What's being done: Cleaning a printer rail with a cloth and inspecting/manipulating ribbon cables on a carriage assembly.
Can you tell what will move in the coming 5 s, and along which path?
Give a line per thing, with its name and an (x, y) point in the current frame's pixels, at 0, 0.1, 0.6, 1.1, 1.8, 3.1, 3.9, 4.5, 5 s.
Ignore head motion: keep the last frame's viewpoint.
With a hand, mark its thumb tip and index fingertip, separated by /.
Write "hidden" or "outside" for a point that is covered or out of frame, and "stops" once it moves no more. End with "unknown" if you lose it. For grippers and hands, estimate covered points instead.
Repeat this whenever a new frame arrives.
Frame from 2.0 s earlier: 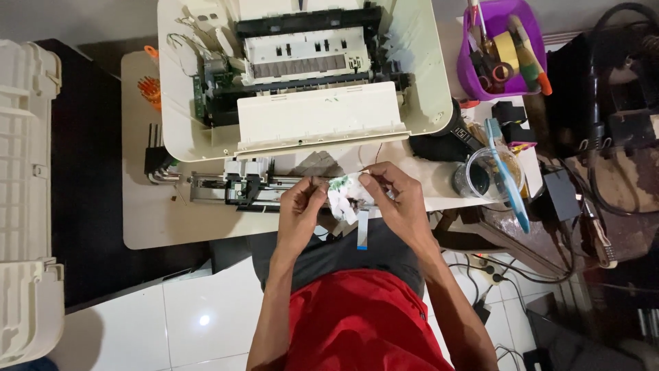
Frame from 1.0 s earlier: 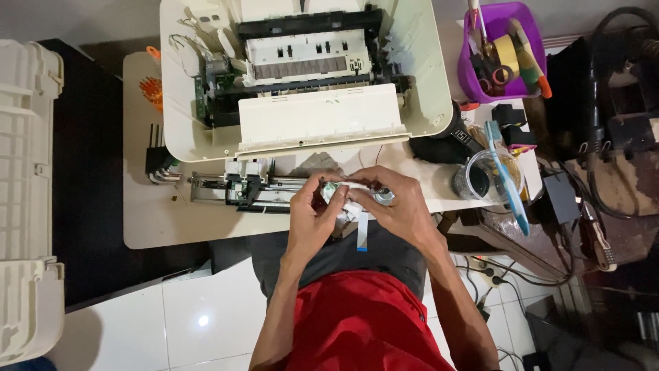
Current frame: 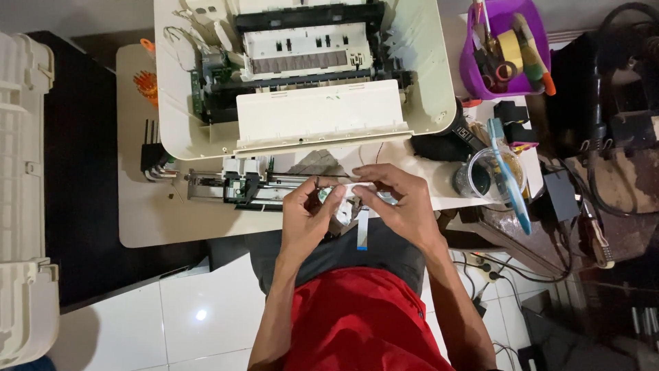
crumpled ink-stained white tissue: (344, 201) (344, 201) (357, 212) (364, 227) (345, 197) (351, 188) (392, 184) (419, 162) (412, 160)
small folded white tissue scrap: hidden hidden hidden hidden hidden hidden hidden (427, 163) (403, 171)
left hand: (342, 188)/(345, 183) (344, 189)/(344, 184) (356, 202)/(353, 202) (358, 210)/(351, 220) (345, 193)/(345, 189) (350, 202)/(351, 187) (386, 209)/(379, 177) (406, 176)/(397, 147) (400, 176)/(401, 162)
right hand: (358, 191)/(355, 174) (357, 186)/(355, 172) (356, 181)/(351, 177) (347, 201)/(349, 192) (372, 204)/(365, 183) (366, 190)/(360, 180) (399, 173)/(391, 177) (428, 165)/(435, 159) (406, 175)/(410, 172)

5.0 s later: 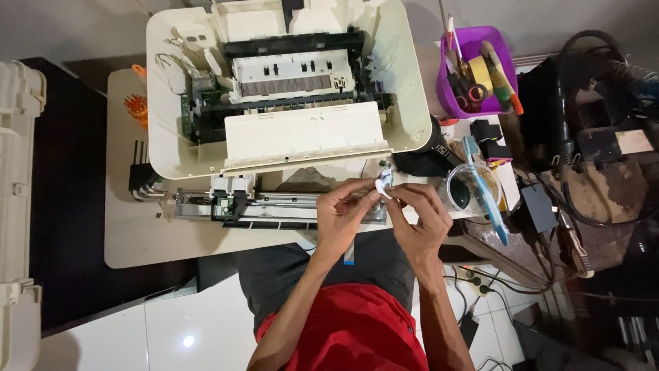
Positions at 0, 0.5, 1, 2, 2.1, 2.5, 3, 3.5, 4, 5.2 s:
small folded white tissue scrap: (382, 187) (376, 188) (376, 192) (382, 191) (370, 192) (359, 195) (355, 197) (354, 202) (354, 199) (372, 190)
printer carriage and metal rail assembly: (278, 207) (278, 207) (278, 207) (278, 207) (278, 207) (278, 207) (278, 207) (278, 207) (278, 207) (279, 222)
left hand: (380, 192)/(380, 178) (375, 192)/(373, 185) (375, 195)/(377, 192) (373, 191)/(373, 188) (370, 191)/(371, 189) (358, 197)/(356, 195) (353, 201)/(351, 190) (351, 199)/(353, 197) (285, 193)/(287, 187) (259, 190)/(206, 182)
right hand: (385, 190)/(388, 187) (380, 193)/(383, 186) (381, 194)/(377, 185) (379, 194)/(378, 181) (378, 193)/(373, 184) (363, 205)/(360, 194) (357, 203)/(358, 203) (357, 205)/(357, 203) (360, 203)/(361, 197) (384, 198)/(376, 192)

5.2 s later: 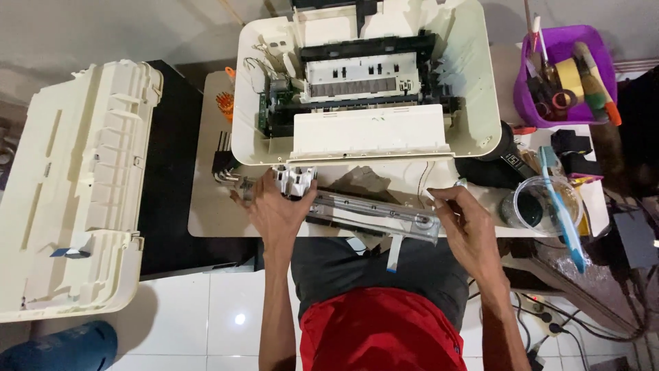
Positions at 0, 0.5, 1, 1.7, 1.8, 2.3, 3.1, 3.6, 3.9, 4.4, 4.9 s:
small folded white tissue scrap: (429, 194) (407, 205) (390, 207) (445, 192) (453, 189) (399, 197) (370, 196) (378, 185) (374, 182) (374, 185) (370, 187)
printer carriage and metal rail assembly: (335, 210) (323, 237) (329, 238) (333, 215) (334, 214) (329, 216) (355, 219) (373, 204) (362, 206) (363, 199) (361, 199)
left hand: (319, 182)/(274, 171) (320, 226)/(280, 199) (328, 235)/(278, 204) (311, 206)/(246, 191) (316, 205)/(250, 196) (320, 204)/(272, 186) (354, 240)/(313, 172) (371, 222)/(351, 154) (363, 226)/(347, 154) stops
right hand: (441, 203)/(433, 196) (417, 207)/(411, 201) (402, 211)/(396, 203) (451, 199)/(449, 191) (458, 194)/(456, 188) (412, 202)/(404, 196) (385, 198)/(376, 192) (389, 191)/(382, 182) (389, 189)/(381, 180) (379, 192)/(372, 184) (376, 194)/(371, 187)

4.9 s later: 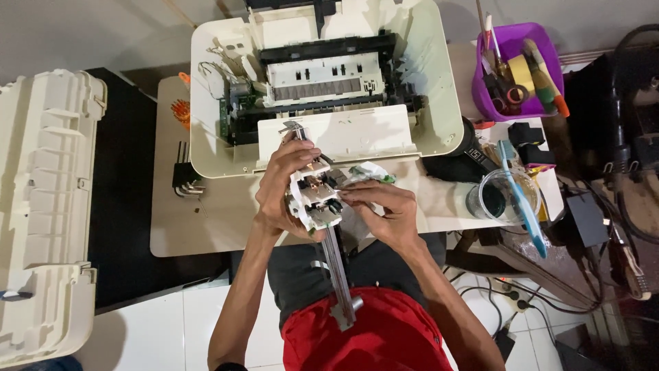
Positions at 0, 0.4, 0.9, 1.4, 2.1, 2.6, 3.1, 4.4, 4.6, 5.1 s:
right hand: (346, 198)/(340, 192) (348, 196)/(338, 193) (351, 191)/(337, 189) (349, 192)/(335, 190) (347, 193)/(338, 194) (343, 191)/(332, 192) (340, 197)/(341, 196) (341, 192)/(348, 196) stops

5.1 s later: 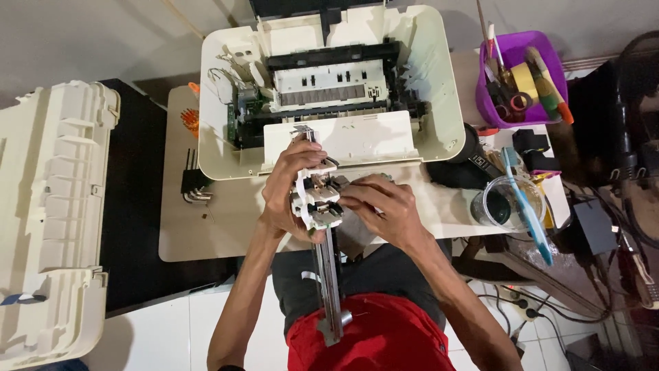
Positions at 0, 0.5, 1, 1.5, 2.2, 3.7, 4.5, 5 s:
printer carriage and metal rail assembly: (321, 227) (318, 229) (316, 228) (317, 228) (318, 228) (321, 212) stops
right hand: (342, 194)/(335, 191) (346, 192)/(337, 194) (344, 193)/(335, 189) (341, 193)/(336, 192) (343, 193)/(337, 188) (353, 191)/(350, 191) stops

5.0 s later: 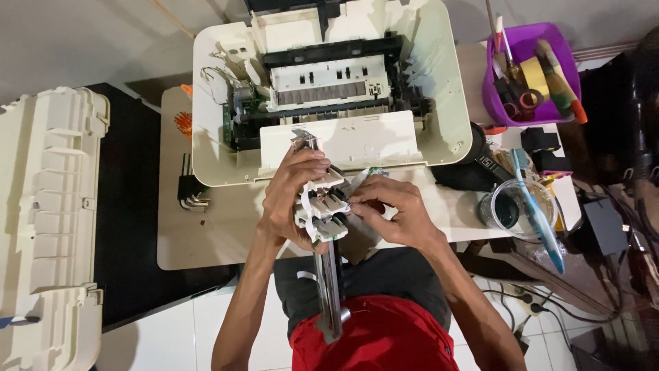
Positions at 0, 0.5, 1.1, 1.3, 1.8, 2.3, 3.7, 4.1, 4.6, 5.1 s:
right hand: (350, 204)/(347, 200) (346, 206)/(339, 203) (351, 206)/(341, 215) (350, 205)/(343, 216) (350, 205)/(338, 216) (354, 206)/(337, 211) (356, 200)/(342, 206) stops

